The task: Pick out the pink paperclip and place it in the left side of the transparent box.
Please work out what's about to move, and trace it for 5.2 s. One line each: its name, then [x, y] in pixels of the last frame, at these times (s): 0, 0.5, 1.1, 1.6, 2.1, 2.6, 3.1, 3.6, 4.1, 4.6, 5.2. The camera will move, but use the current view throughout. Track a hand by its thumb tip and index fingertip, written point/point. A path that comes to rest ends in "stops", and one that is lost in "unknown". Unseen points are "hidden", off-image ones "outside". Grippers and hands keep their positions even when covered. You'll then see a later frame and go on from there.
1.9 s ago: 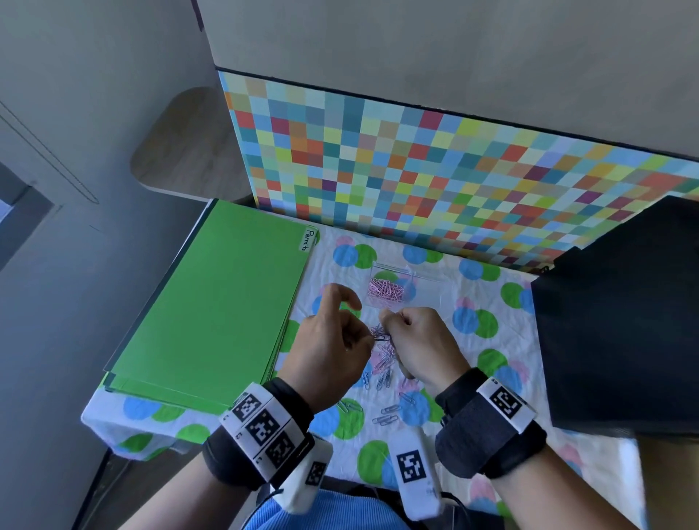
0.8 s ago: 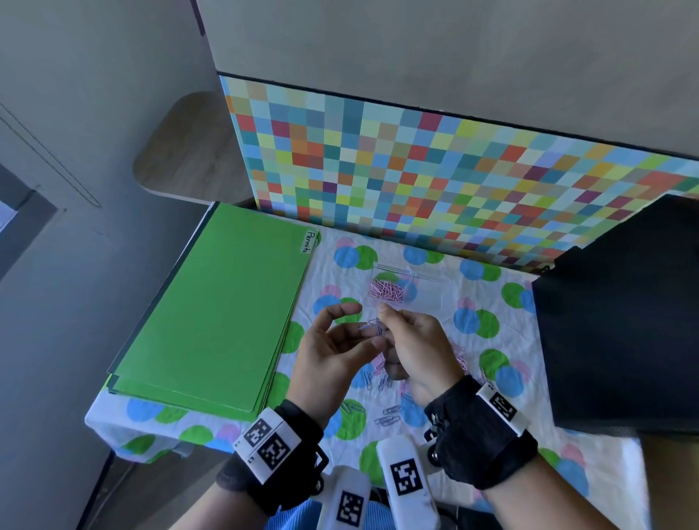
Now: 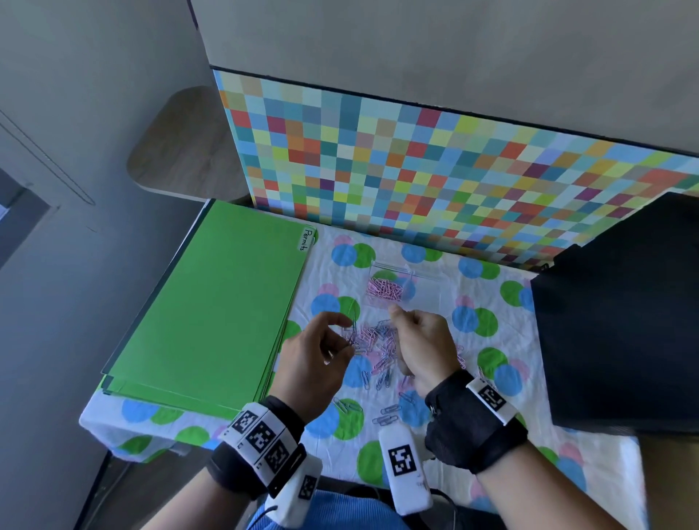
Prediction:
bunch of pink paperclips: hidden hidden [399, 343] [399, 284] hidden hidden hidden hidden hidden hidden hidden
bunch of pink paperclips: hidden hidden hidden hidden hidden hidden hidden [355, 336] [347, 328] [365, 293] hidden
left hand: [352, 347]/[354, 328] [324, 345]/[332, 334] [305, 345]/[312, 338] [308, 328]/[310, 328] [300, 328]/[301, 334] [295, 336]/[299, 343] [295, 336]/[303, 332] [310, 338]/[307, 341] [327, 329]/[340, 319] [360, 265]/[379, 276] [358, 302]/[361, 307]
right hand: [393, 305]/[408, 335] [388, 318]/[400, 345] [391, 326]/[388, 339] [392, 270]/[388, 272] [350, 320]/[347, 322] [340, 337]/[337, 342] [351, 335]/[338, 337] [356, 331]/[349, 334] [359, 321]/[354, 315] [440, 316]/[428, 308] [402, 363]/[392, 364]

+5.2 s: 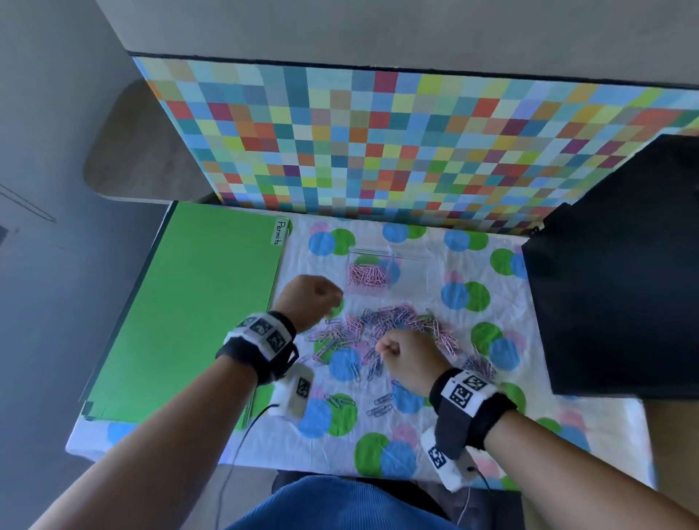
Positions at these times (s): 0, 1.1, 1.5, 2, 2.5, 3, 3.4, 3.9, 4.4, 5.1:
left hand: [335, 294]/[340, 299] [292, 354]/[305, 348] [315, 353]/[316, 352] [328, 337]/[332, 325] [338, 331]/[336, 344] [334, 343]/[338, 346] [329, 343]/[334, 341] [294, 324]/[302, 333] [294, 332]/[298, 337] [316, 360]/[317, 356]
right hand: [388, 352]/[379, 354] [340, 350]/[335, 351] [373, 341]/[356, 339] [359, 337]/[354, 334] [368, 353]/[365, 359] [380, 350]/[378, 351] [415, 349]/[407, 349] [408, 334]/[406, 353] [356, 344]/[355, 348] [367, 327]/[375, 343]

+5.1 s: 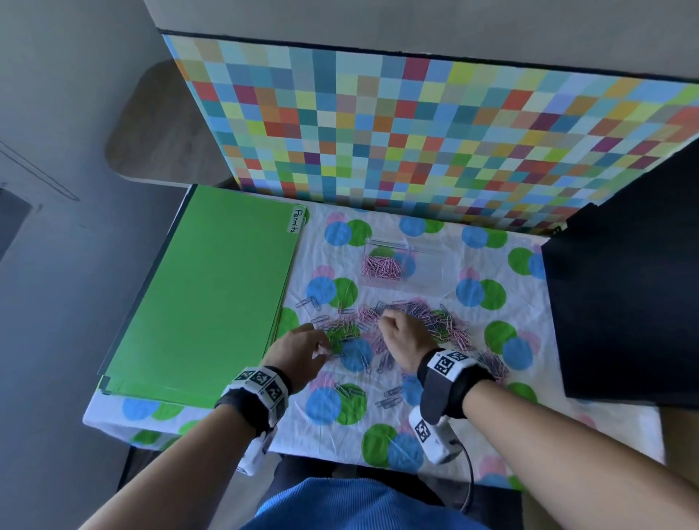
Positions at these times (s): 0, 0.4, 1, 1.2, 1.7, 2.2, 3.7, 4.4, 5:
bunch of pink paperclips: hidden hidden hidden hidden [344, 327] [374, 315] hidden hidden hidden
left hand: [329, 348]/[330, 345] [323, 335]/[325, 336] [338, 316]/[340, 325] [338, 320]/[340, 329] [346, 311]/[354, 316] [361, 286]/[395, 298] [346, 386]/[368, 355] [341, 370]/[374, 339] [352, 372]/[372, 358]
right hand: [381, 319]/[390, 335] [384, 322]/[376, 327] [376, 341]/[366, 332] [368, 335]/[370, 337] [371, 322]/[373, 328] [408, 295]/[389, 278] [393, 406]/[383, 387] [411, 380]/[400, 373] [397, 360]/[401, 363]

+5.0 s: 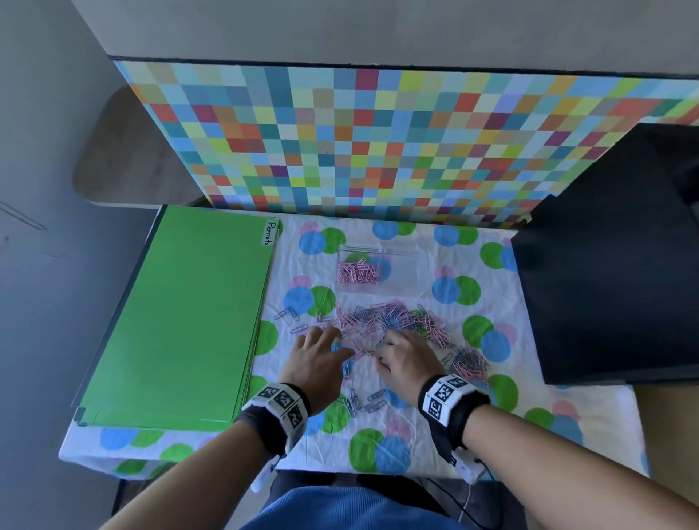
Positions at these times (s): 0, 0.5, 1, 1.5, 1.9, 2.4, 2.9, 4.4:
left hand: [334, 380]/[352, 363] [354, 355]/[351, 348] [345, 349]/[346, 349] [303, 340]/[307, 348] [285, 328]/[287, 331] [321, 323]/[317, 321] [310, 321]/[308, 324] [331, 264]/[340, 265]
right hand: [377, 363]/[382, 366] [381, 347]/[380, 352] [404, 340]/[393, 330] [373, 370]/[373, 372] [356, 371]/[362, 376] [348, 374]/[351, 377] [350, 346]/[344, 341] [379, 315]/[367, 311]

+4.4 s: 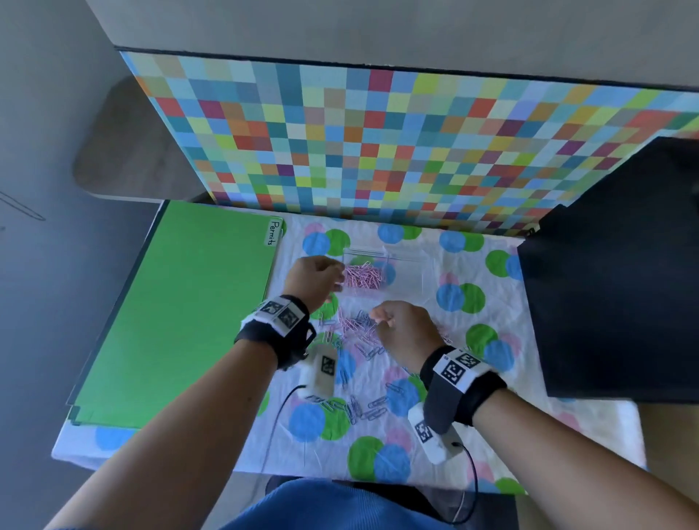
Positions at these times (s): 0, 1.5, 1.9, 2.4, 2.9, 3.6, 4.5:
left hand: [336, 267]/[344, 269] [300, 330]/[304, 321] [284, 324]/[297, 321] [321, 328]/[320, 326] [301, 304]/[315, 304] [314, 308]/[314, 317] [301, 312]/[311, 316]
right hand: [383, 321]/[371, 317] [351, 319]/[341, 318] [341, 331]/[339, 335] [344, 330]/[343, 333] [360, 314]/[349, 319] [341, 320]/[343, 317] [341, 315]/[342, 319]

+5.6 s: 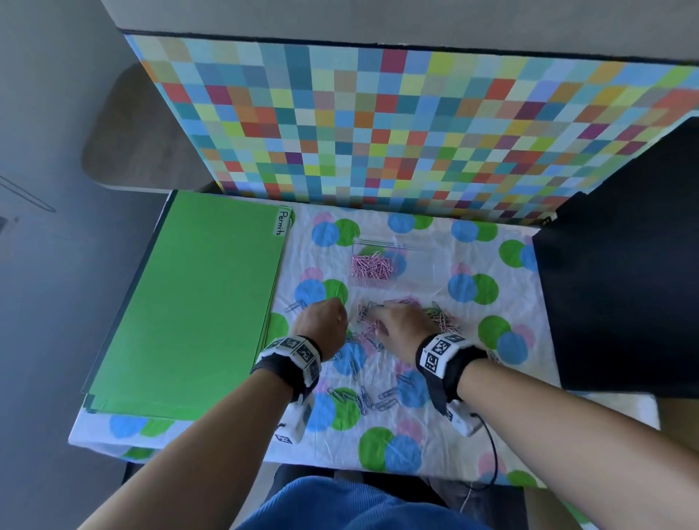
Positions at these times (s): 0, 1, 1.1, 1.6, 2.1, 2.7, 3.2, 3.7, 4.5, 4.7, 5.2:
bunch of pink paperclips: hidden hidden [363, 306] [374, 267] hidden hidden hidden hidden hidden hidden hidden
left hand: [340, 310]/[343, 314] [350, 297]/[371, 301] [354, 284]/[373, 291] [371, 242]/[376, 252] [367, 338]/[366, 333] [356, 324]/[365, 319] [368, 295]/[379, 301] [363, 315]/[361, 314] [358, 320]/[360, 320] [345, 313]/[348, 315] [392, 295]/[402, 312]
right hand: [380, 327]/[369, 322] [365, 323]/[346, 303] [381, 312]/[356, 286] [444, 329]/[432, 312] [393, 327]/[396, 331] [392, 323]/[392, 327] [389, 301]/[381, 294] [395, 337]/[391, 321] [402, 326]/[401, 329] [405, 319]/[409, 325] [394, 316]/[393, 321]

